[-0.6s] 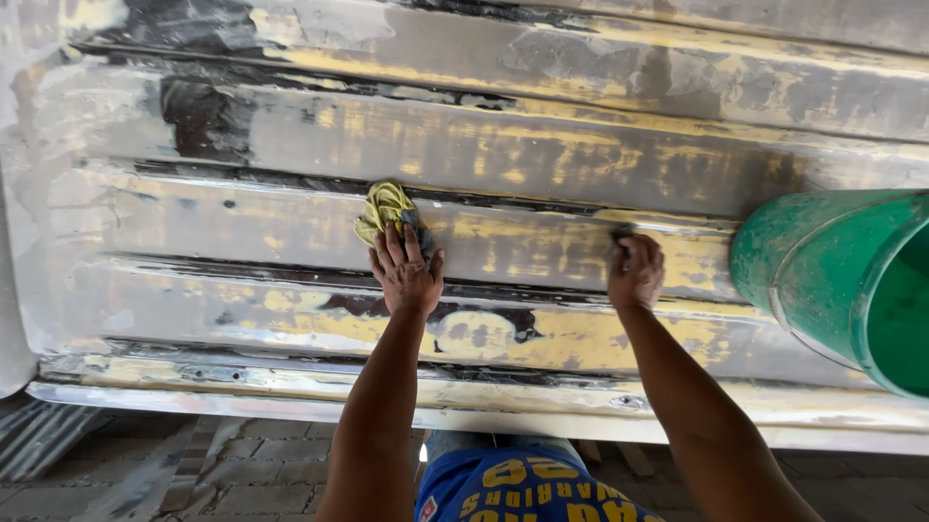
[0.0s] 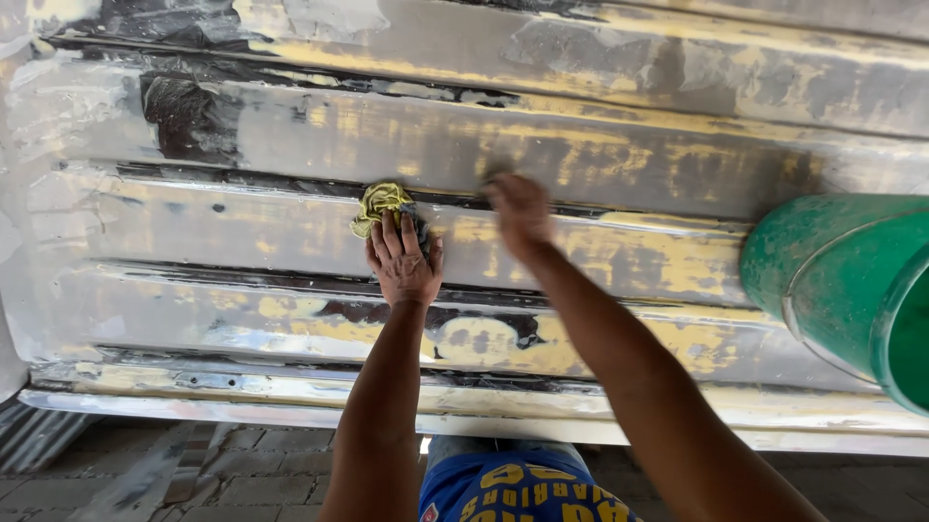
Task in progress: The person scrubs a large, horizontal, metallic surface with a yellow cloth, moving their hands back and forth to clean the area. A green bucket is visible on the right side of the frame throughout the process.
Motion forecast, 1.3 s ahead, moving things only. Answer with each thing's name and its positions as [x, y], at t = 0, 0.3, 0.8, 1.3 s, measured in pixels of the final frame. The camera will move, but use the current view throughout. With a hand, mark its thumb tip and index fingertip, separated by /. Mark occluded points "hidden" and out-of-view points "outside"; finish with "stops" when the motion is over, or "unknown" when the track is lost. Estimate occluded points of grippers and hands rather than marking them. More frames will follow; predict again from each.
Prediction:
small dark sanding pad: [498, 174] [580, 167] [508, 165] [439, 169]
right hand: [498, 194]/[487, 192] [589, 184]/[582, 168] [519, 180]/[506, 174] [450, 185]/[445, 175]

